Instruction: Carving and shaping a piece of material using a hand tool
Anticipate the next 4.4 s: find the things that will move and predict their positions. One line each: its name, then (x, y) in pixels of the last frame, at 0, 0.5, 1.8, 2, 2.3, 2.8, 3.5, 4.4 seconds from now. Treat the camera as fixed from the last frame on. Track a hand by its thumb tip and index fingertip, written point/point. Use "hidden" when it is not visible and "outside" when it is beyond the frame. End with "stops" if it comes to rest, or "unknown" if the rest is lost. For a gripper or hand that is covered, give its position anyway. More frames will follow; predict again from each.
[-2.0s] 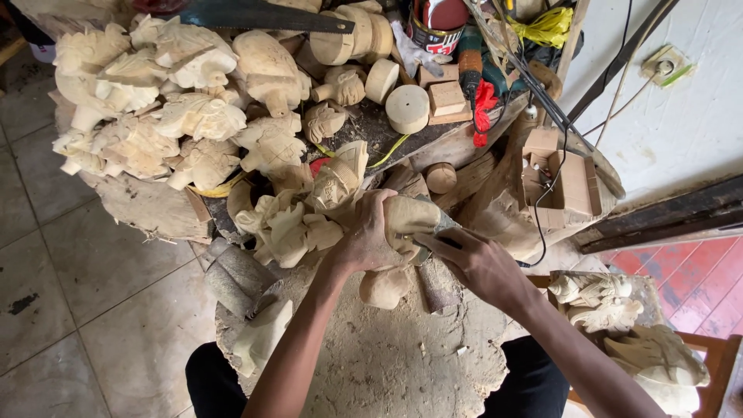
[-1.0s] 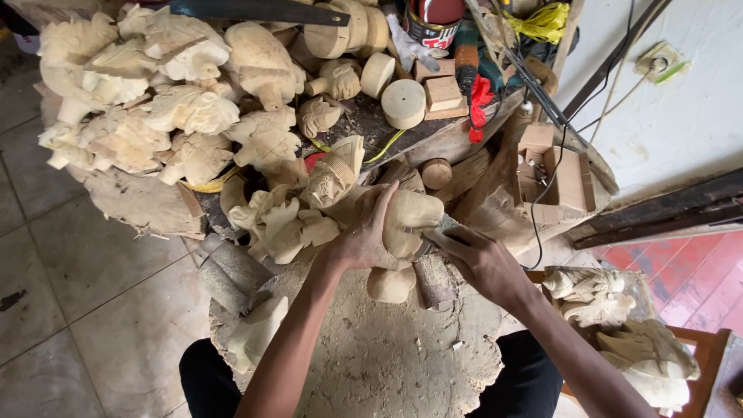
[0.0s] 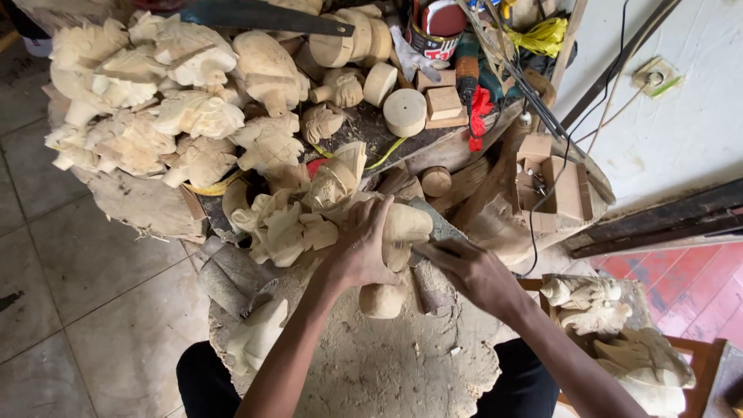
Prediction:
rough pale wooden puppet head: (395, 242) (397, 248) (404, 233) stops
corded pen-style rotary carving tool: (460, 260) (459, 246) (453, 233) (447, 235) (452, 232) (450, 236) (438, 232) (443, 228)
left hand: (398, 280)/(394, 198) (409, 287)/(390, 207) (411, 263)/(393, 194) (421, 255)/(392, 197) (415, 241)/(389, 201) (420, 238)/(391, 199) (422, 239)/(391, 197) (411, 240)/(384, 201)
right hand: (439, 267)/(424, 258) (442, 258)/(435, 254) (443, 240)/(441, 231) (440, 242)/(436, 234) (448, 235)/(439, 215) (442, 240)/(437, 230) (434, 240)/(429, 233) (440, 233)/(435, 224)

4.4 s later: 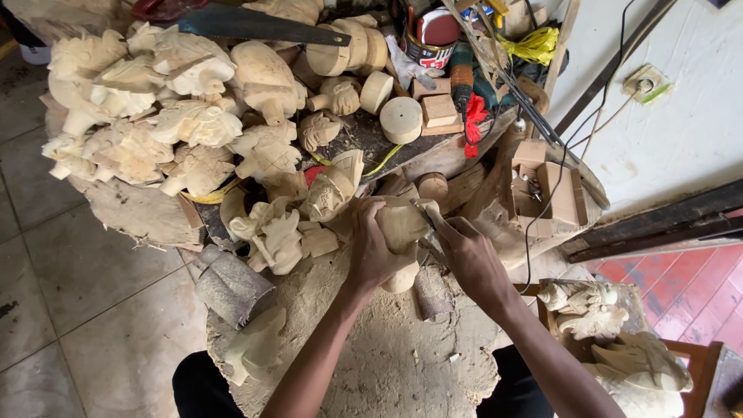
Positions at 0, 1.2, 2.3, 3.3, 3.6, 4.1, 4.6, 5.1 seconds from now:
corded pen-style rotary carving tool: (441, 233) (440, 237) (438, 235) (467, 218) (463, 223) (464, 217) stops
left hand: (411, 245)/(383, 207) (427, 244)/(395, 191) (422, 243)/(393, 194) (432, 244)/(393, 192) (432, 246)/(395, 194) (430, 244)/(391, 193) (427, 250)/(399, 198) (431, 249)/(401, 195)
right hand: (438, 239)/(434, 230) (436, 243)/(429, 231) (434, 242)/(426, 233) (445, 230)/(430, 221) (444, 230)/(424, 222) (446, 234)/(430, 224) (457, 232)/(449, 219) (444, 229)/(438, 221)

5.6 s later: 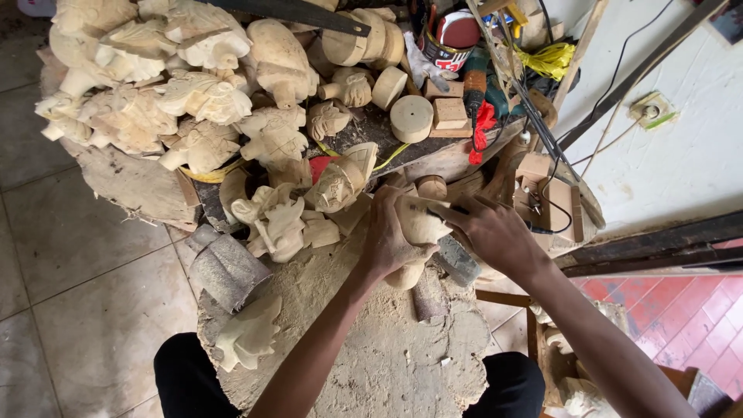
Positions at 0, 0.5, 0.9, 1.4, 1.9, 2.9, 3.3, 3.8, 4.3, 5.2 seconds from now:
corded pen-style rotary carving tool: (464, 219) (465, 221) (467, 229) (495, 205) (497, 213) (464, 228) (462, 232) (466, 229) (462, 232) (464, 238)
left hand: (435, 247)/(405, 192) (436, 247)/(406, 192) (439, 243)/(407, 191) (437, 249)/(406, 191) (434, 248)/(404, 191) (432, 243)/(400, 192) (436, 245)/(403, 194) (425, 250)/(401, 197) (424, 243)/(389, 195) (420, 246)/(387, 200)
right hand: (447, 229)/(435, 216) (446, 228)/(433, 218) (449, 234)/(437, 223) (487, 209)/(480, 183) (495, 221)/(486, 196) (453, 239)/(443, 230) (446, 239)/(440, 236) (456, 237)/(445, 225) (452, 232)/(448, 225) (456, 243)/(450, 223)

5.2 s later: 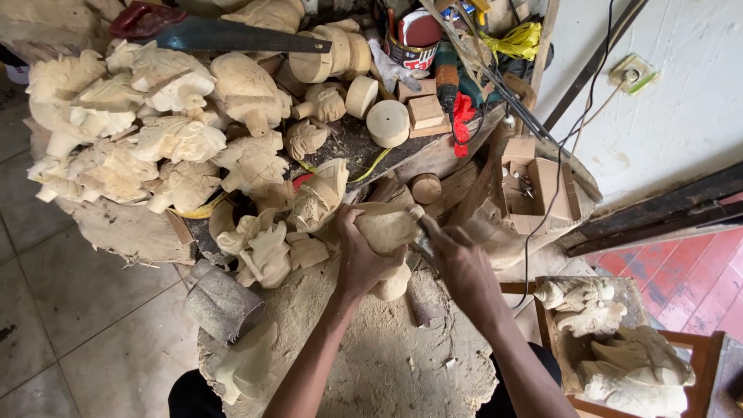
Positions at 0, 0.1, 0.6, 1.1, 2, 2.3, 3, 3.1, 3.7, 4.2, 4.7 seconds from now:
rough pale wooden puppet head: (388, 240) (388, 241) (387, 241) (385, 240) (394, 240) (393, 240) (388, 240) (387, 242) (403, 230) (396, 229) (388, 228)
corded pen-style rotary carving tool: (441, 242) (439, 246) (444, 240) (447, 244) (429, 254) (436, 247) (446, 246) (448, 248) (451, 234) (439, 240) (436, 248)
left hand: (403, 254)/(363, 213) (404, 255)/(363, 215) (400, 253)/(360, 212) (398, 255)/(360, 217) (414, 244)/(379, 208) (416, 241)/(378, 208) (408, 245)/(369, 215) (406, 248)/(365, 217) (411, 251)/(389, 212) (408, 250)/(398, 208) (396, 243)/(397, 206)
right hand: (434, 248)/(426, 228) (429, 249)/(417, 225) (435, 244)/(430, 224) (443, 251)/(436, 229) (423, 261)/(412, 241) (426, 251)/(420, 221) (438, 250)/(433, 223) (439, 253)/(434, 225) (447, 242)/(445, 213) (429, 245)/(425, 216) (419, 253)/(415, 233)

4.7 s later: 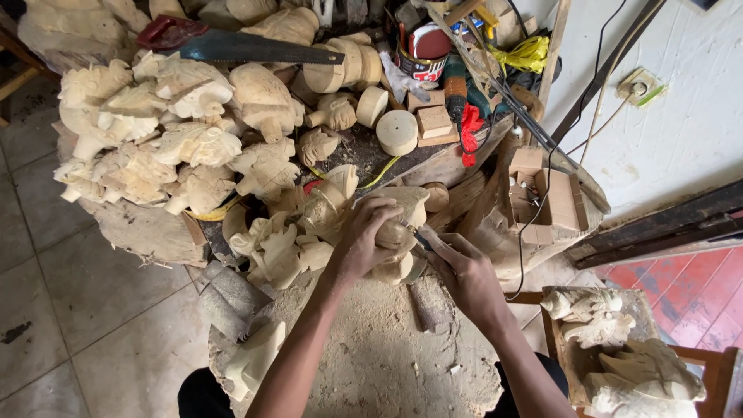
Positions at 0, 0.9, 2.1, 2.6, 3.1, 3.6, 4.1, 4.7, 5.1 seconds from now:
rough pale wooden puppet head: (395, 232) (392, 228) (394, 265) (397, 258) (390, 254) stops
corded pen-style rotary carving tool: (441, 252) (443, 228) (450, 261) (456, 261) (447, 251) (447, 242) (446, 248) (442, 247) (440, 240)
left hand: (402, 247)/(403, 211) (403, 233)/(391, 208) (418, 265)/(406, 241) (415, 253)/(402, 230) (404, 249)/(390, 225) stops
right hand: (424, 256)/(421, 237) (431, 237)/(420, 236) (431, 266)/(428, 238) (448, 263)/(438, 242) (439, 259)/(432, 253) (437, 254)/(428, 249) (431, 259)/(421, 250) (429, 251)/(425, 234) (423, 246)/(417, 230)

